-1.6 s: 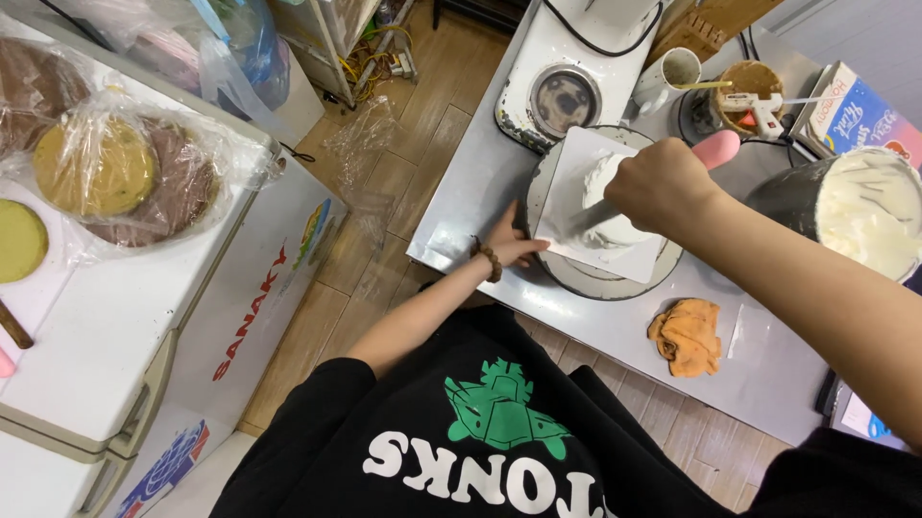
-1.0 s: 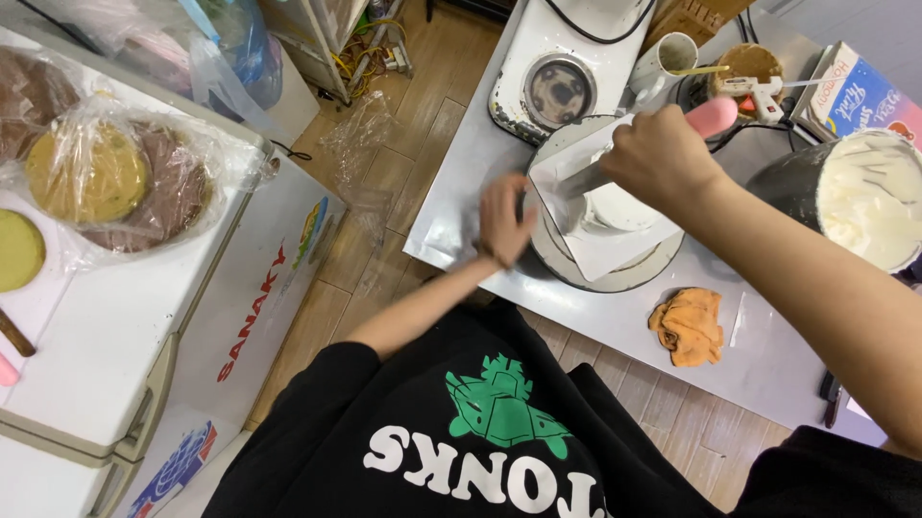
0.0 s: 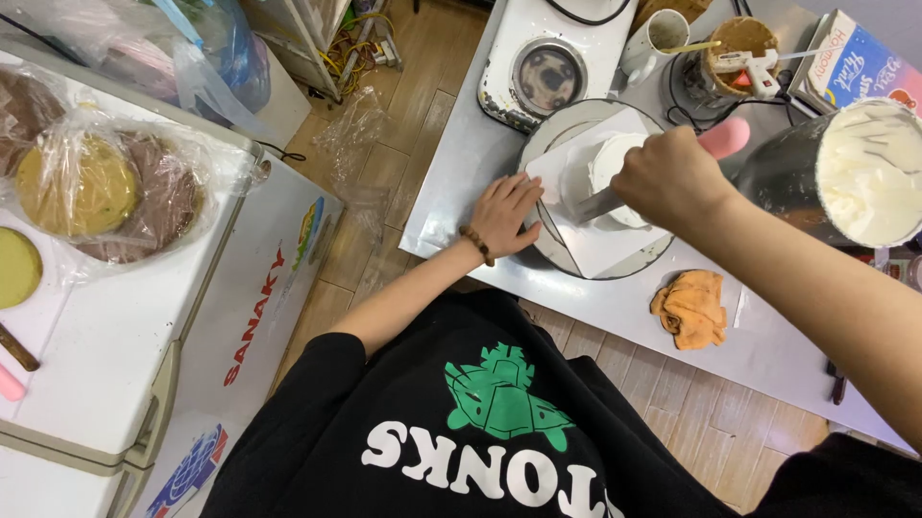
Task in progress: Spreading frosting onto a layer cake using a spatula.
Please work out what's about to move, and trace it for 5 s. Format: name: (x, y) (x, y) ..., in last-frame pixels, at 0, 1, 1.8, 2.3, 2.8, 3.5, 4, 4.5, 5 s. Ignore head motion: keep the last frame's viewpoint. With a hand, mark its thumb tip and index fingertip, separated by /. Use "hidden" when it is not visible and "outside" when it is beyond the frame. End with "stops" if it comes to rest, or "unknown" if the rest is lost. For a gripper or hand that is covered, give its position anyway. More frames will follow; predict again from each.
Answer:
pink-handled icing spatula: (655, 174) (658, 187) (653, 185) (649, 186) (648, 190) (646, 197) (659, 200) (693, 233) (851, 254)
round metal cake turntable: (598, 191) (605, 192) (607, 189) (608, 189) (601, 188) (607, 175) (622, 176) (616, 190) (570, 206)
white frosted cake on square board: (619, 180) (624, 190) (616, 184) (614, 171) (617, 170) (632, 170) (632, 168) (631, 174) (592, 196)
left hand: (540, 224)/(542, 191) (536, 236)/(545, 214) (545, 263)/(554, 223) (551, 265)/(560, 234) (556, 235)/(559, 190) (559, 254)/(569, 211) (561, 250)/(567, 198) (545, 195)/(527, 144) (508, 212)/(496, 211)
right hand: (653, 186)/(657, 183) (648, 193)/(663, 197) (648, 191)/(659, 197) (648, 196)/(654, 199) (653, 199)/(660, 201) (653, 208)/(659, 209) (662, 216)/(667, 217) (694, 239)/(696, 247) (824, 294)/(845, 272)

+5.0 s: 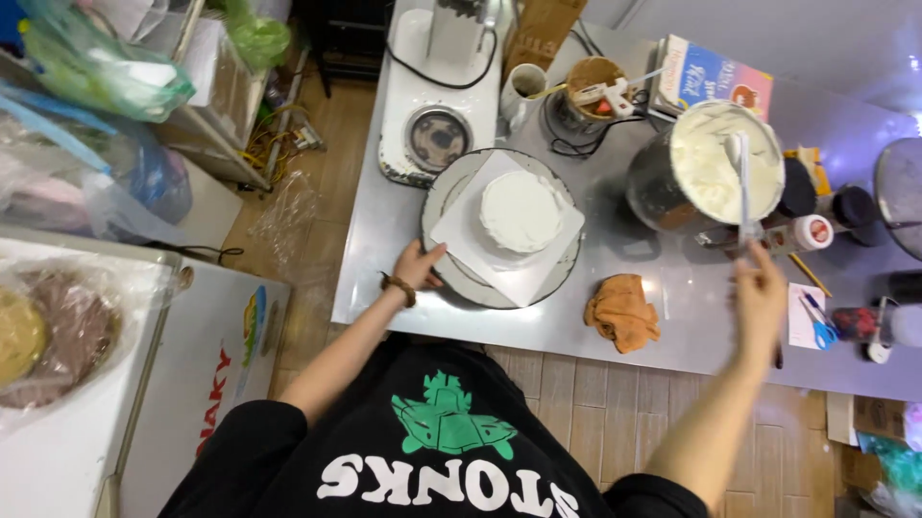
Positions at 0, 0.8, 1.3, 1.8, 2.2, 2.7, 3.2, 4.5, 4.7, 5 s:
pink-handled icing spatula: (745, 223) (598, 248) (590, 245) (578, 243) (552, 268) (550, 260) (555, 247) (544, 272) stops
round metal cake turntable: (501, 229) (499, 222) (496, 224) (486, 230) (493, 234) (490, 236) (485, 242) (488, 226) (496, 226) (503, 218)
white frosted cake on square board: (519, 216) (516, 210) (515, 213) (507, 223) (512, 234) (497, 236) (483, 236) (504, 213) stops
left hand: (444, 245)/(436, 247) (437, 239)/(431, 240) (434, 236)/(428, 240) (396, 213)/(394, 214) (367, 216)/(404, 228) (364, 230)/(407, 258) (347, 217)/(398, 229) (349, 225)/(420, 227) (392, 239)/(454, 256) (373, 217)/(439, 226)
right hand: (734, 263)/(746, 240) (597, 293)/(603, 274) (589, 292)/(594, 273) (592, 286)/(598, 264) (583, 295)/(579, 272) (580, 290)/(577, 265) (584, 288)/(584, 264) (568, 313)/(571, 293) (565, 312)/(568, 291) (563, 317)/(571, 300)

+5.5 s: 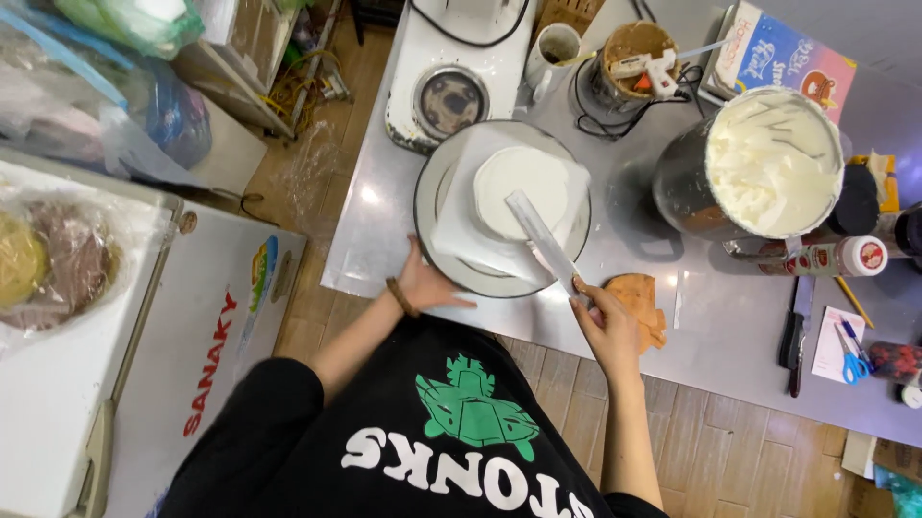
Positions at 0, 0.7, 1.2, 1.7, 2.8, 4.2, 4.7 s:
pink-handled icing spatula: (555, 259) (706, 224) (709, 325) (841, 240) (712, 321) stops
round metal cake turntable: (503, 209) (509, 217) (505, 202) (525, 196) stops
white frosted cake on square board: (519, 196) (527, 219) (524, 199) (545, 186) stops
light orange cloth: (637, 308) (637, 308) (637, 308) (637, 308) (637, 308) (828, 319) (759, 384)
clear plastic scraper sheet: (687, 305) hidden hidden hidden hidden (785, 389) (785, 410)
left hand: (405, 226)/(468, 245) (396, 234)/(457, 242) (475, 262)/(476, 262) (485, 255)/(484, 255) (491, 264)/(492, 265) (822, 317)/(822, 324) (797, 381)/(804, 376)
right hand: (574, 302)/(582, 285) (670, 284)/(684, 258) (670, 358)/(695, 342) (801, 248)/(856, 256) (650, 292)/(663, 283) (846, 392)/(832, 394) (840, 394)/(830, 393)

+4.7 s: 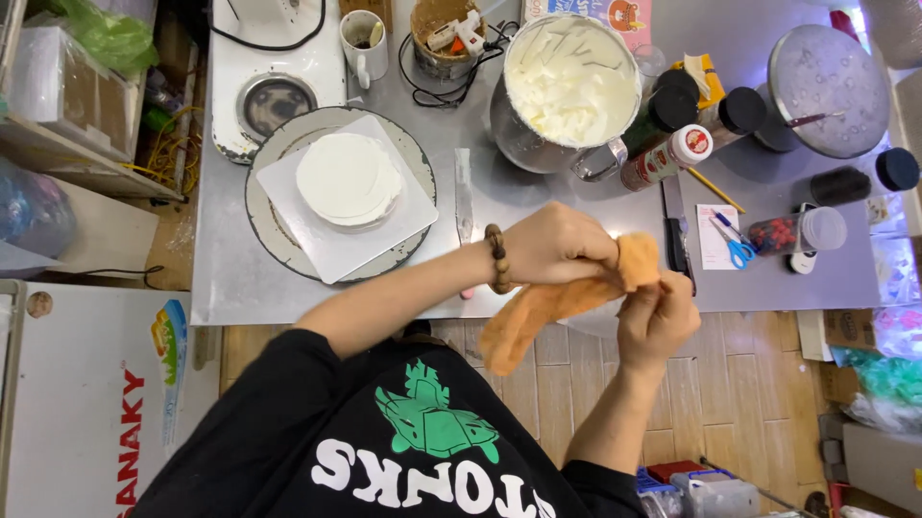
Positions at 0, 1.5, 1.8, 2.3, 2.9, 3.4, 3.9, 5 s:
light orange cloth: (576, 295) (562, 306) (561, 312) (568, 301) (555, 299) (569, 341) (563, 297) (556, 304)
clear plastic scraper sheet: (598, 309) (586, 303) (599, 304) (579, 344) (534, 334) (535, 358) (541, 345) (559, 282)
left hand: (603, 278)/(607, 271) (587, 283)/(588, 249) (577, 287)/(563, 222) (541, 260)/(566, 248) (543, 281)/(577, 270) (579, 322)/(566, 320) (557, 285)/(575, 260) (550, 310)/(548, 300)
right hand: (648, 275)/(646, 279) (634, 288)/(629, 291) (654, 282)/(646, 287) (614, 337)/(607, 327) (535, 339)/(554, 304) (531, 373)/(559, 349) (585, 310)/(589, 312) (546, 337)/(580, 276)

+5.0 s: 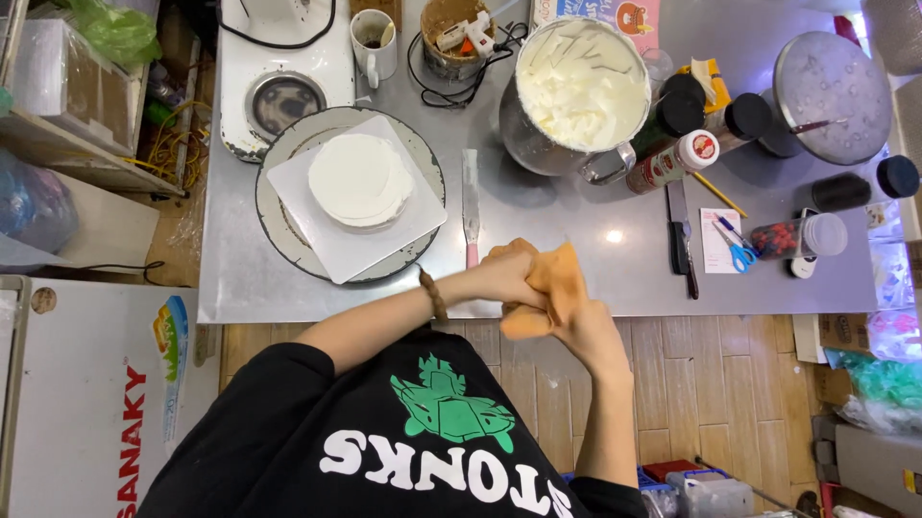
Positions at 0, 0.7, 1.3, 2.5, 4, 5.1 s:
round metal cake turntable: (350, 194) (350, 194) (350, 194) (350, 194) (341, 231) (316, 220)
white frosted cake on square board: (359, 181) (359, 181) (359, 181) (359, 181) (336, 213) (320, 199)
light orange cloth: (552, 288) (535, 285) (542, 337) (476, 258) stops
clear plastic scraper sheet: (555, 266) (571, 312) (625, 277) (502, 289) (396, 270) (478, 178)
left hand: (545, 294)/(544, 285) (542, 297)/(547, 269) (530, 334)/(537, 318) (425, 321)/(430, 304) (201, 323)/(273, 284) (203, 311)/(292, 271)
right hand: (542, 320)/(575, 260) (566, 312)/(613, 261) (645, 262)/(701, 257) (500, 285)/(511, 280) (398, 259)/(405, 256) (496, 214)/(497, 186)

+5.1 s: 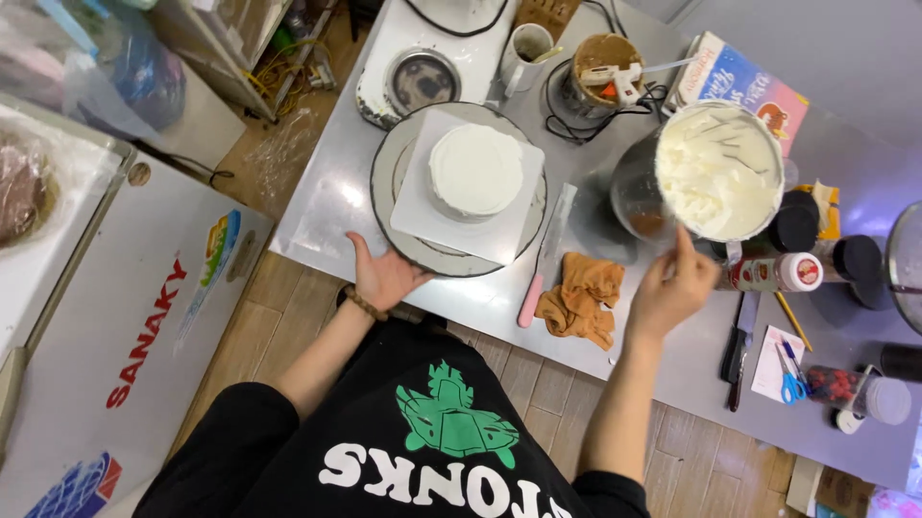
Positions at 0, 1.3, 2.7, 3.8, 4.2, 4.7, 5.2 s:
round metal cake turntable: (460, 189) (480, 190) (477, 184) (472, 179) (456, 189) (463, 191) (474, 203)
white frosted cake on square board: (474, 171) (485, 170) (475, 174) (472, 173) (463, 186) (470, 187) (485, 199)
clear plastic scraper sheet: (655, 213) (532, 217) (514, 230) (524, 227) (659, 202) (619, 249) (524, 281)
left hand: (342, 230)/(420, 226) (343, 218)/(415, 210) (342, 210)/(409, 202) (331, 205)/(411, 198) (355, 237)/(429, 234) (355, 240)/(428, 237) (349, 252)/(408, 242)
right hand: (657, 254)/(674, 228) (526, 239)/(526, 229) (512, 253)/(508, 246) (529, 257)/(530, 250) (680, 243)/(685, 218) (612, 279)/(625, 268) (529, 287)/(537, 282)

